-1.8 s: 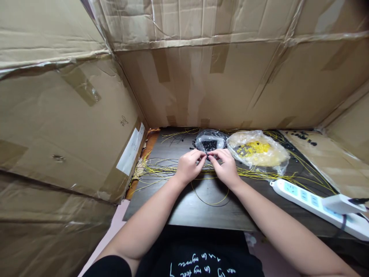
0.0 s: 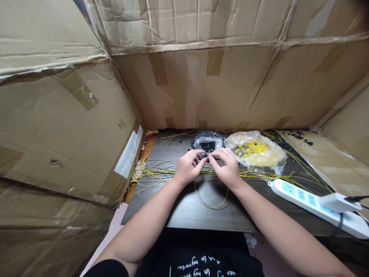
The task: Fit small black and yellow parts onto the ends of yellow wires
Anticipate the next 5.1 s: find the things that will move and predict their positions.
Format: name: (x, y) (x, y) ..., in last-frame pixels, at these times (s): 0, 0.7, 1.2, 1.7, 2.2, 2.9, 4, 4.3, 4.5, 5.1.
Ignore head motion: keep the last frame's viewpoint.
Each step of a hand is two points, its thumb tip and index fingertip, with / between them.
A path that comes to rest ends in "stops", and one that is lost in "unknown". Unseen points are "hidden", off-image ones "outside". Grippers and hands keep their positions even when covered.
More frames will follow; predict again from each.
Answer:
thin yellow wire: (212, 209) (211, 211) (211, 198) (202, 145) (267, 113) (298, 162) hidden hidden hidden hidden
thin yellow wire: hidden hidden hidden hidden hidden hidden hidden (200, 169) (196, 165) (207, 155)
small black part: (206, 157) (207, 161) (203, 159) (195, 152) (197, 156) hidden hidden hidden hidden hidden
left hand: (206, 160)/(205, 154) (208, 161)/(207, 168) (204, 158)/(202, 162) (194, 155)/(192, 158) (195, 158)/(195, 161) (204, 166)/(204, 170) (204, 165)/(203, 161) (209, 168)/(210, 170) (205, 159)/(206, 157) (201, 155)/(201, 158)
right hand: (211, 157)/(210, 158) (211, 157)/(212, 160) (225, 139)/(227, 145) (255, 100)/(256, 106) (351, 61)/(350, 64) (313, 123)/(312, 125) (208, 157)/(208, 159) (212, 154)/(210, 157) (208, 157)/(206, 160) (217, 155)/(218, 158)

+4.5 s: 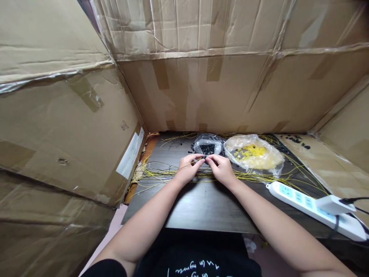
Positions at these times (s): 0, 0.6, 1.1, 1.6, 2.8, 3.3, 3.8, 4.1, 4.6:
thin yellow wire: (196, 166) (206, 157) (211, 157) (203, 153) (204, 151) (205, 150) (204, 149) (204, 149) (198, 167)
small black part: (205, 157) (201, 156) (199, 155) (196, 155) hidden hidden hidden hidden (198, 154)
left hand: (205, 161)/(205, 158) (201, 157)/(200, 159) (200, 156)/(198, 160) (199, 157)/(197, 161) (203, 161)/(199, 164) (204, 160)/(200, 163) (203, 160)/(200, 163) (202, 159)/(200, 163) (200, 155)/(200, 158)
right hand: (208, 159)/(206, 162) (217, 158)/(217, 160) (230, 157)/(232, 160) (184, 183)/(183, 176) (180, 188)/(182, 185) (179, 188)/(180, 183) (180, 187)/(179, 180) (181, 188)/(181, 187) (202, 160)/(200, 156)

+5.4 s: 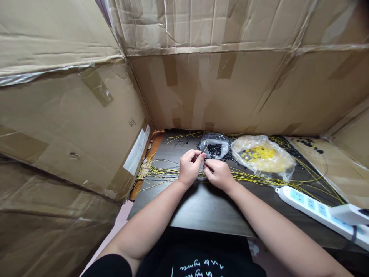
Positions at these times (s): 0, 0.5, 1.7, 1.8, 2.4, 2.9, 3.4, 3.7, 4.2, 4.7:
thin yellow wire: (204, 163) (203, 163) (215, 172) (215, 172) (208, 175) (207, 177) (216, 193) (215, 191) (218, 193) (221, 198)
small black part: (205, 155) (204, 154) (215, 160) (215, 160) (211, 157) (210, 158) (213, 159) stops
left hand: (205, 154)/(203, 158) (204, 154)/(202, 157) (215, 161)/(213, 165) (215, 161)/(213, 164) (210, 155)/(210, 159) (211, 155)/(210, 159) (214, 159)/(211, 163) stops
right hand: (205, 167)/(208, 172) (202, 171)/(205, 174) (222, 158)/(222, 161) (222, 158)/(222, 160) (207, 165)/(207, 170) (205, 170)/(205, 174) (217, 161)/(214, 157) (217, 160)/(215, 161) stops

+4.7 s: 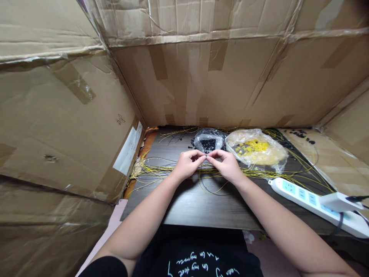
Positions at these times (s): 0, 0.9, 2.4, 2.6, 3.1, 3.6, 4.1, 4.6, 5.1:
thin yellow wire: (214, 194) (215, 193) (220, 193) (222, 193) (223, 193) (215, 187) (211, 185) stops
small yellow part: hidden hidden hidden hidden (236, 149) (217, 152) (214, 156) stops
right hand: (207, 158)/(208, 159) (207, 158)/(207, 159) (240, 151)/(239, 150) (239, 150)/(240, 151) (237, 149)/(238, 150) (220, 153)/(217, 150) (218, 160)/(213, 155) stops

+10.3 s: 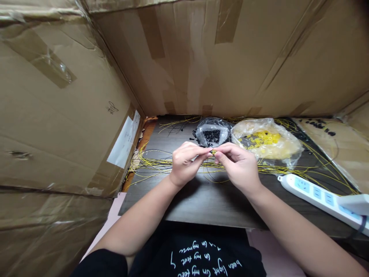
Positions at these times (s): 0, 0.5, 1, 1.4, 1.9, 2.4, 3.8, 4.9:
thin yellow wire: (218, 182) (220, 184) (221, 187) (220, 186) (219, 184) (219, 186) (220, 199) (221, 193)
small black part: (212, 151) (210, 153) (202, 146) (202, 146) (198, 141) (201, 141) (207, 148) (206, 148)
small yellow part: (214, 152) (212, 154) (203, 147) (203, 147) (199, 141) (202, 141) (209, 148) (208, 148)
small black part: hidden hidden hidden hidden hidden (214, 134) (211, 146) (210, 147)
left hand: (211, 156)/(214, 152) (209, 156)/(212, 152) (202, 147)/(202, 146) (202, 147)/(201, 145) (198, 143)/(198, 142) (203, 144)/(202, 142) (209, 152)/(207, 149) (208, 152)/(207, 149)
right hand: (217, 154)/(213, 154) (212, 153)/(210, 158) (210, 138)/(207, 136) (206, 138)/(206, 138) (205, 138)/(207, 137) (216, 135)/(214, 137) (212, 148)/(209, 147) (210, 149)/(211, 151)

